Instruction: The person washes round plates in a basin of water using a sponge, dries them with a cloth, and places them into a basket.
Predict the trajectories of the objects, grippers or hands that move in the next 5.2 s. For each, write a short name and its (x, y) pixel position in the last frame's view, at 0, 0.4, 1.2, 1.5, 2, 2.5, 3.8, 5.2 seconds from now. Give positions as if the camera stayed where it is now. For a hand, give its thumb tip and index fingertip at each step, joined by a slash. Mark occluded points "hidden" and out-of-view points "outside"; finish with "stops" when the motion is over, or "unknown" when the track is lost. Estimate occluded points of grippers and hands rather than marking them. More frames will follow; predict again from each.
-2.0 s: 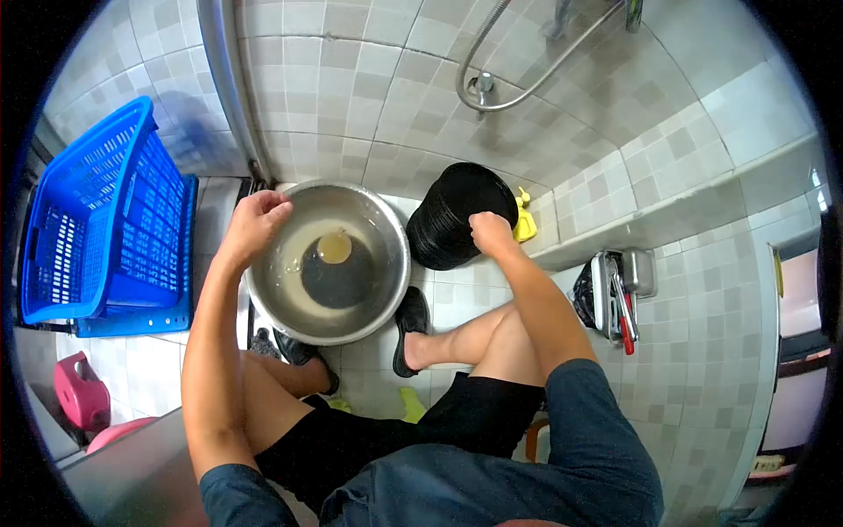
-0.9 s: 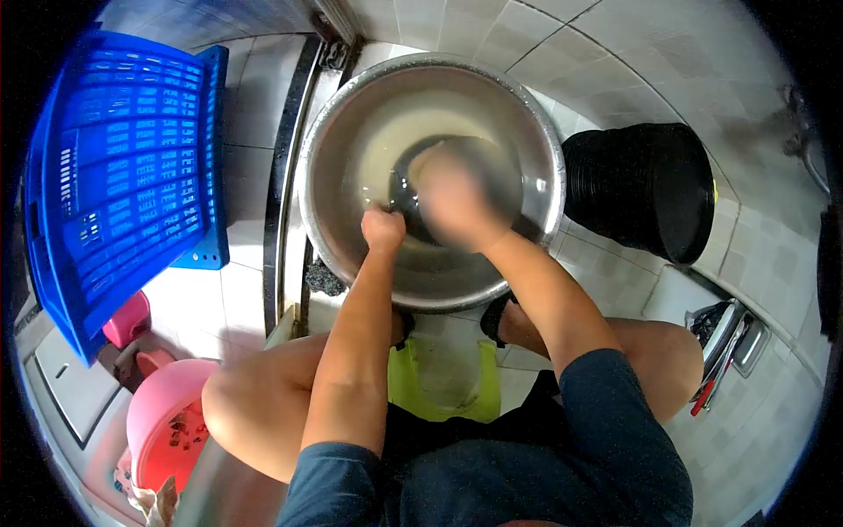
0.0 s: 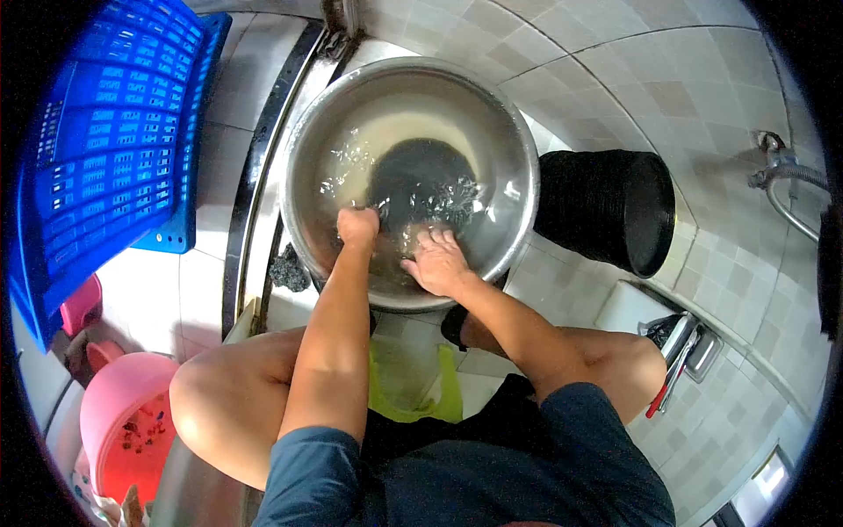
round black plate: (421, 188) (423, 190) (424, 191) (424, 189) (415, 177) stops
round yellow scrubbing sponge: (424, 240) (388, 175) (418, 159) (465, 188) (464, 203) (447, 226) (495, 217) (383, 200)
left hand: (367, 211)/(359, 206) (352, 194)/(366, 205) (376, 217)/(362, 202) (414, 239)/(416, 230) (423, 235)/(419, 229) (412, 223)/(406, 217) (395, 180)/(388, 167) (339, 190)/(361, 179)
right hand: (406, 262)/(419, 241) (378, 206)/(383, 179) (414, 192)/(415, 165) (464, 205)/(470, 192) (458, 214)/(464, 208) (446, 216)/(441, 216) (477, 211)/(478, 204) (373, 241)/(376, 206)

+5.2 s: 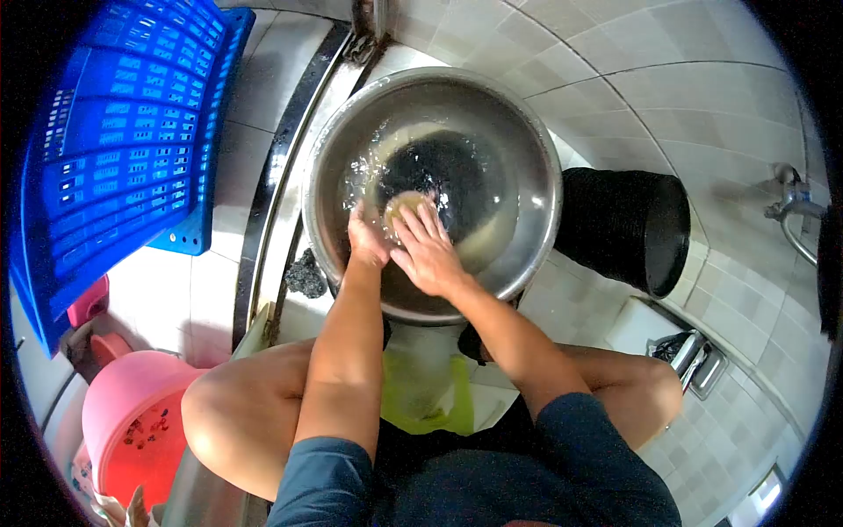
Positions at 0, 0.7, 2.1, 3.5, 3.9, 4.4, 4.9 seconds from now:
round black plate: (435, 184) (435, 186) (433, 193) (557, 323) (561, 328) (575, 303) (590, 307)
round yellow scrubbing sponge: (408, 212) (413, 208) (480, 165) (491, 295) stops
left hand: (362, 199)/(384, 188) (368, 199)/(389, 192) (395, 193)/(407, 191) (552, 354)/(570, 319) (539, 315)/(561, 222) (566, 233)/(560, 177) (586, 239)/(580, 189)
right hand: (395, 252)/(399, 216) (389, 248)/(402, 210) (446, 176)/(473, 155) (612, 299)/(615, 245) (653, 292)/(638, 260) (680, 241)/(659, 237) (689, 256)/(665, 246)

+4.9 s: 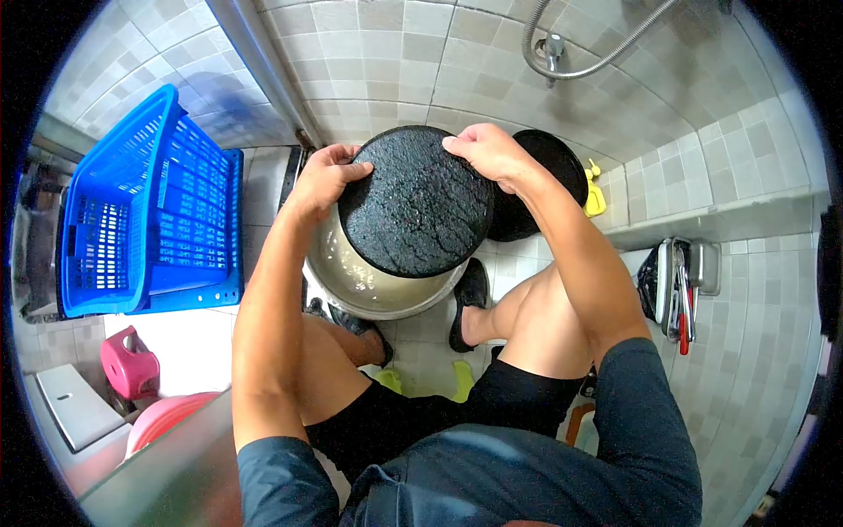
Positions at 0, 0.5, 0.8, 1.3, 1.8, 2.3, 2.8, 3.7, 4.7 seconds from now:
round black plate: (416, 202) (436, 199) (444, 211) (447, 220) (440, 220) (443, 220) (446, 186) (549, 170) (548, 170)
left hand: (371, 167)/(371, 156) (393, 166)/(394, 152) (401, 167)/(400, 160) (403, 179)/(400, 178) (392, 178)/(392, 179) (390, 182)/(397, 186) (388, 180)/(391, 170) (362, 180)/(362, 181) (345, 245)/(342, 243)
right hand: (442, 143)/(449, 154) (474, 156)/(478, 155) (484, 160)/(489, 165) (477, 172)/(481, 186) (465, 168)/(467, 182) (464, 171)/(465, 187) (475, 164)/(479, 153) (568, 169)/(581, 162) (444, 217)/(449, 210)

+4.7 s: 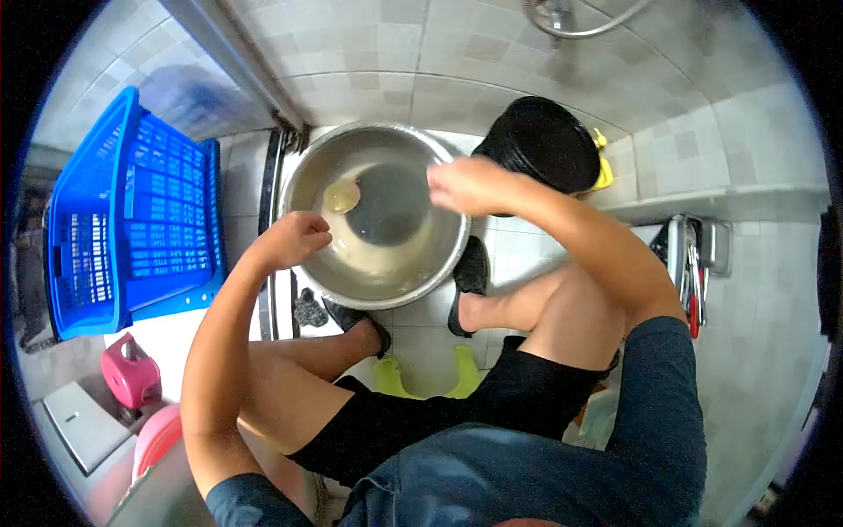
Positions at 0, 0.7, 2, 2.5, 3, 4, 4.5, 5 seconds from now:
round yellow scrubbing sponge: (342, 196) (364, 193) (356, 205) (401, 200) (402, 191) (406, 214) (348, 229) (409, 225)
left hand: (325, 238)/(323, 235) (371, 214)/(369, 197) (357, 231)/(359, 237) (356, 238)/(351, 239) (356, 235)/(353, 234) (358, 241)/(352, 242) (334, 227)/(354, 232) (361, 240)/(356, 243)
right hand: (436, 199)/(441, 190) (374, 216)/(363, 195) (360, 226)/(354, 208) (395, 226)/(404, 206) (391, 221)/(402, 196) (401, 236)/(407, 216) (355, 233)/(357, 226) (415, 236)/(418, 233)

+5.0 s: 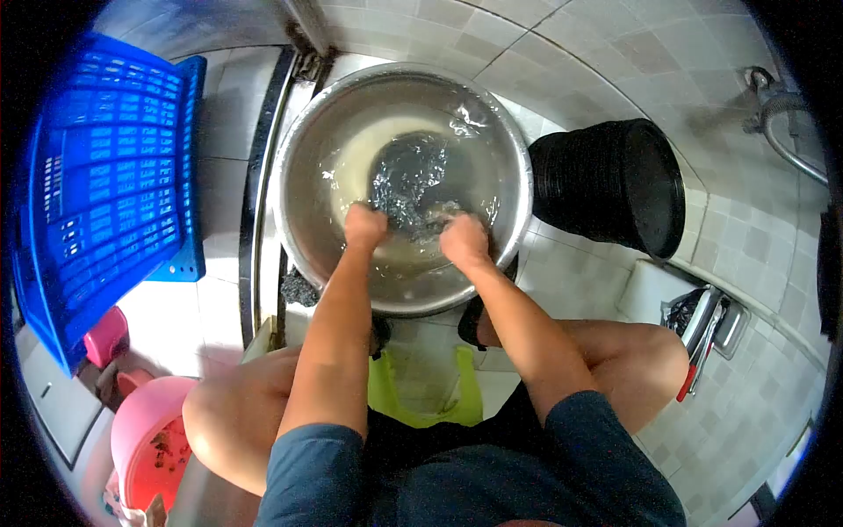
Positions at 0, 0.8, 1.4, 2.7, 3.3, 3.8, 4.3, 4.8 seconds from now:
round black plate: (419, 182) (413, 209) (427, 194) (410, 197) (406, 199) (408, 194) (394, 200) (406, 201)
round yellow scrubbing sponge: (447, 215) (467, 247) (478, 223) (376, 220) (438, 176) (420, 241) (425, 161) (431, 201)
left hand: (379, 215)/(371, 214) (395, 256)/(363, 238) (423, 227)/(421, 218) (351, 228)/(373, 213) (372, 215)/(382, 213) (365, 214)/(381, 211) (367, 214)/(371, 220) (360, 219)/(379, 217)
right hand: (451, 230)/(453, 225) (445, 230)/(455, 223) (480, 184)/(470, 182) (373, 254)/(375, 227) (412, 189)/(443, 164) (404, 274)/(416, 246) (393, 184)/(414, 155) (400, 236)/(421, 200)

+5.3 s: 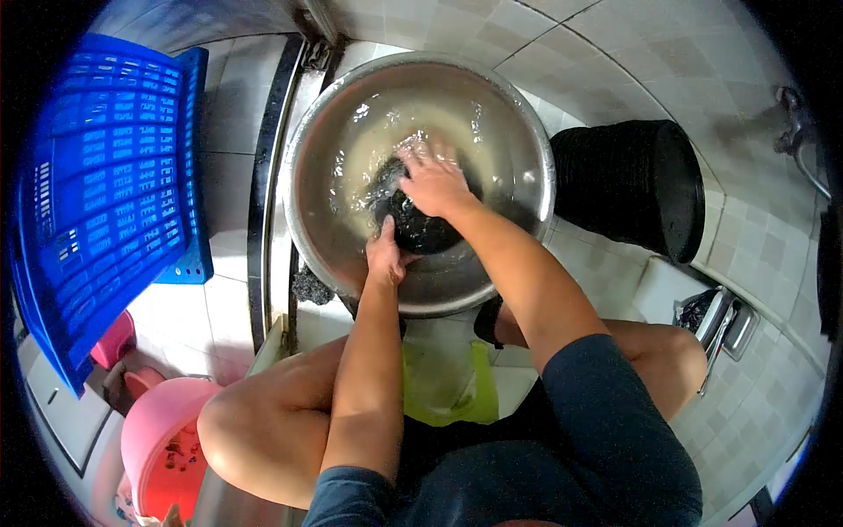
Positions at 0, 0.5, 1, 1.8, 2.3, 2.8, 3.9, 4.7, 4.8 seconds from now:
round black plate: (421, 206) (423, 195) (420, 197) (464, 240) (580, 371) (580, 334) (586, 281) (583, 372) (576, 366)
round yellow scrubbing sponge: (424, 152) (444, 223) (444, 157) (446, 356) stops
left hand: (388, 212)/(389, 218) (364, 217)/(391, 218) (396, 215)/(404, 217) (450, 243)/(431, 217) (550, 442)/(559, 424) (539, 330)/(525, 238) (530, 228)/(496, 174) (519, 284)/(487, 168) (520, 274)/(476, 162)
right hand: (403, 178)/(407, 147) (404, 253)/(429, 222) (421, 180)/(429, 144) (477, 273)/(489, 262) (649, 326)/(680, 247) (684, 286)/(674, 251) (696, 253)/(686, 210) (705, 401)/(701, 370) (704, 395)/(699, 370)

